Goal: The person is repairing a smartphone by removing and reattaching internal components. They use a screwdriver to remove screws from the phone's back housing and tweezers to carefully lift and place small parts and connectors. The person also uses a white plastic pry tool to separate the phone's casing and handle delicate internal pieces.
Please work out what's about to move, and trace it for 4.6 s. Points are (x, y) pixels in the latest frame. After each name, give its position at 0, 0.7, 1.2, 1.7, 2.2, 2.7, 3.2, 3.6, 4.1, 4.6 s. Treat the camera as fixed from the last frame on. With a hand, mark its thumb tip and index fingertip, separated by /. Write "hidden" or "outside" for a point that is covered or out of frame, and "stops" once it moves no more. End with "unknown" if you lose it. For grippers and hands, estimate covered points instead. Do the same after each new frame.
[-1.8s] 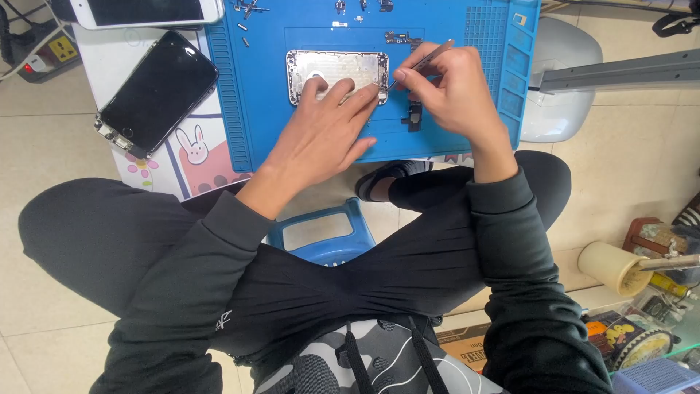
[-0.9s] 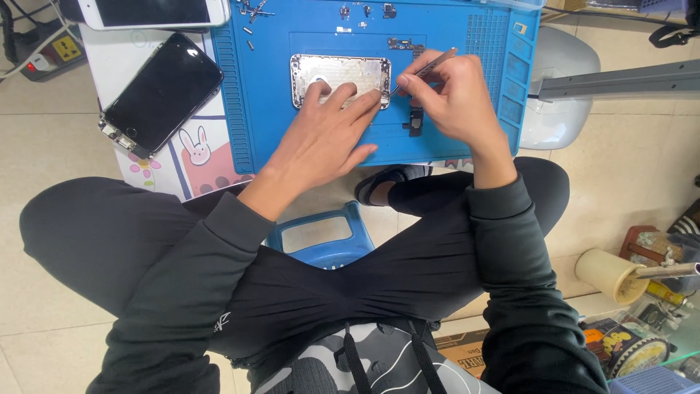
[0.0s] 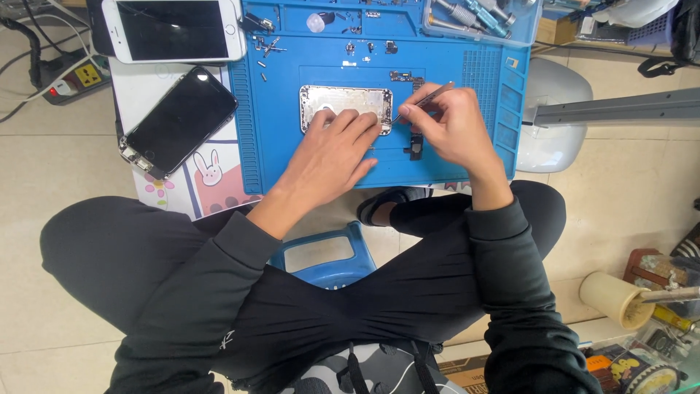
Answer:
metal tweezers: (430, 97) (427, 99) (427, 101) (433, 102) (490, 89) (452, 105) stops
light blue precision screwdriver: (488, 17) (488, 17) (488, 17) (488, 17) (488, 17) (488, 17) (488, 17) (493, 13) outside (503, 109)
left hand: (375, 159)/(378, 130) (376, 158)/(380, 131) (380, 157)/(384, 126) (383, 161)/(383, 130) (380, 162)/(383, 129) (380, 165)/(382, 131) (382, 164)/(383, 126) (384, 166)/(386, 126) (387, 172)/(387, 130) (382, 172)/(385, 135)
right hand: (401, 107)/(401, 111) (401, 106)/(401, 110) (405, 108)/(403, 112) (413, 106)/(411, 110) (473, 75)/(470, 73) (461, 110)/(449, 101) (525, 19)/(521, 13) (501, 22)/(502, 22) (668, 4)/outside (488, 103)/(490, 103)

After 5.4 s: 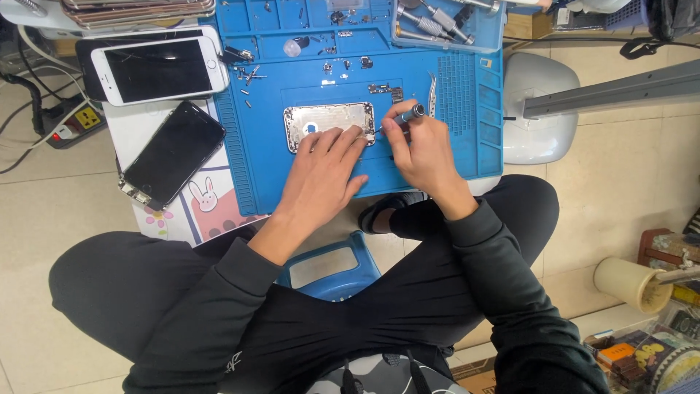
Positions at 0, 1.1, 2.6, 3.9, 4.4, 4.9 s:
light blue precision screwdriver: (404, 117) (394, 121) (374, 117) (363, 121) (364, 129) (454, 89)
right hand: (386, 118)/(388, 122) (378, 126)/(377, 122) (376, 134)/(377, 126) (367, 125)/(369, 116) (368, 127)/(376, 129) (448, 77)/(454, 54)

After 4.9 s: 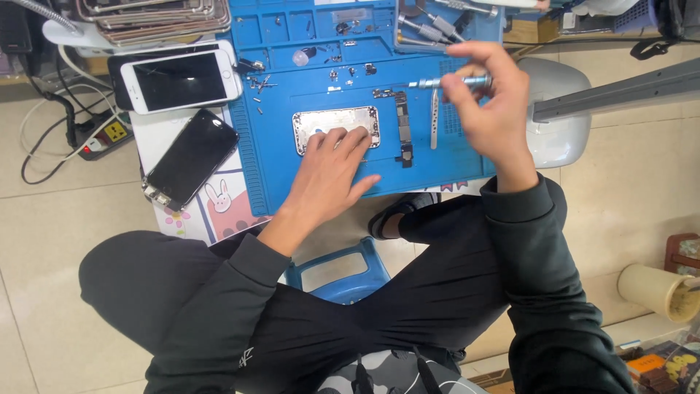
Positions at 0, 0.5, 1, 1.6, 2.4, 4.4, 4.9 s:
light blue precision screwdriver: (446, 82) (508, 4) outside hidden hidden hidden hidden
left hand: (380, 176)/(367, 138) (438, 189)/(437, 169) outside outside (599, 352)/(619, 361) unknown
right hand: (445, 74)/(449, 53) outside/(515, 1) outside outside outside unknown

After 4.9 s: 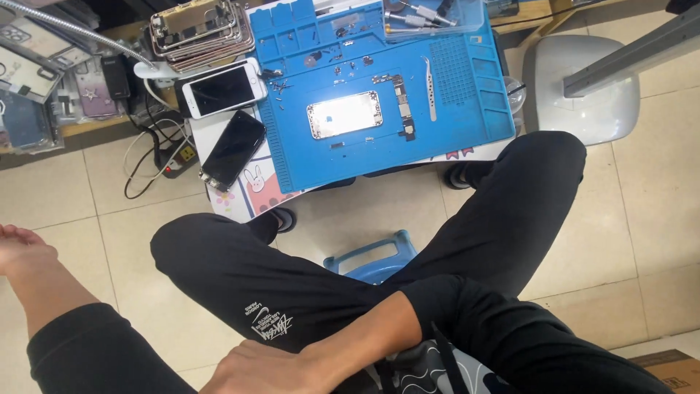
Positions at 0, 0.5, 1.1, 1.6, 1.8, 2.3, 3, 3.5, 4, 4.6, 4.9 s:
light blue precision screwdriver: hidden (269, 213) (451, 15) (447, 10) (431, 9) (431, 16) (436, 13) (389, 55) (377, 61) stops
left hand: outside (67, 141)/(94, 148) (319, 139)/(318, 137) (317, 148)/(317, 153) (320, 147)/(315, 155) (319, 141)/(316, 153) (321, 68)/(330, 75) (329, 68)/(343, 70) stops
right hand: outside (249, 222)/(245, 228) outside/(452, 14) outside/(439, 13) outside/(424, 10) (431, 0)/(421, 18) outside/(425, 12) (361, 61)/(369, 61) (349, 67)/(354, 61) stops

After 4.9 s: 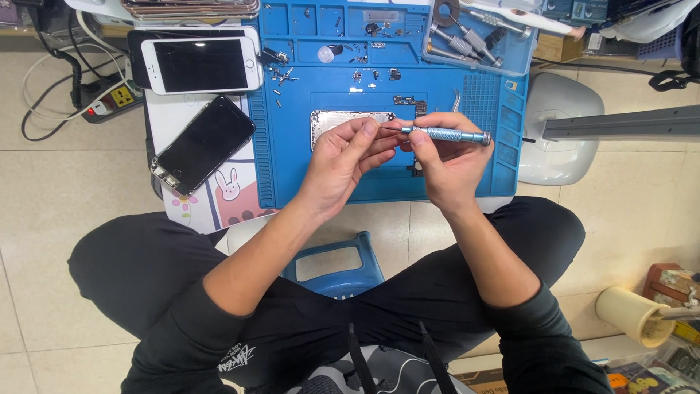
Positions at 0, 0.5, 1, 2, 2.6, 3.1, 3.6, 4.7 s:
light blue precision screwdriver: (442, 134) (440, 134) (443, 132) (465, 130) (420, 143) (415, 142) (413, 143) (405, 145)
left hand: (375, 122)/(388, 123) (374, 124)/(388, 124) (371, 122)/(391, 120) (376, 148)/(379, 143) (369, 159)/(377, 148) (361, 158)/(376, 148) (358, 157)/(376, 150) (354, 160)/(375, 151)
right hand: (408, 129)/(412, 122) (408, 131)/(413, 122) (414, 130)/(418, 122) (437, 123)/(441, 124) (398, 143)/(400, 142) (393, 145)/(395, 143) (391, 145)/(394, 143) (387, 147)/(385, 131)

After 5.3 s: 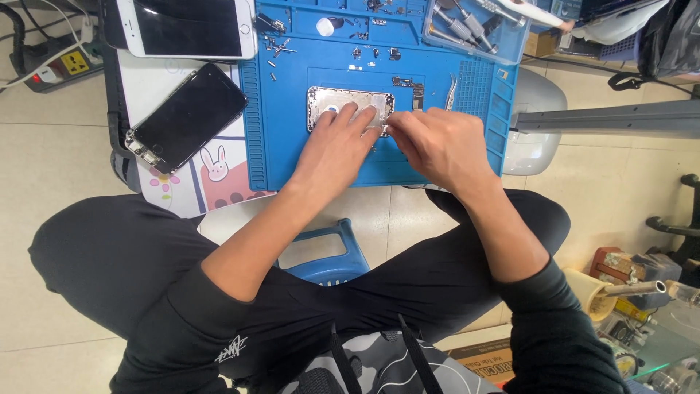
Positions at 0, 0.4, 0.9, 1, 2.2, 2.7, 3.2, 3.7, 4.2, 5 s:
light blue precision screwdriver: (392, 123) (391, 117) (394, 122) (394, 123) (394, 121) (395, 120) (396, 123) (400, 122) (439, 109) (513, 13)
left hand: (354, 143)/(375, 133) (354, 146)/(377, 134) (362, 146)/(376, 133) (363, 147)/(376, 133) (363, 149)/(376, 132) (368, 155)/(377, 134) (367, 158)/(376, 134) (368, 158)/(376, 135) (371, 159)/(378, 129) (376, 155)/(378, 131)
right hand: (398, 126)/(393, 124) (400, 123)/(399, 117) (400, 129)/(402, 125) (402, 126)/(405, 129) (403, 129)/(396, 118) (402, 130)/(397, 117) (401, 131)/(395, 121) (403, 125)/(411, 129) (440, 102)/(437, 93) (511, 18)/(513, 5)

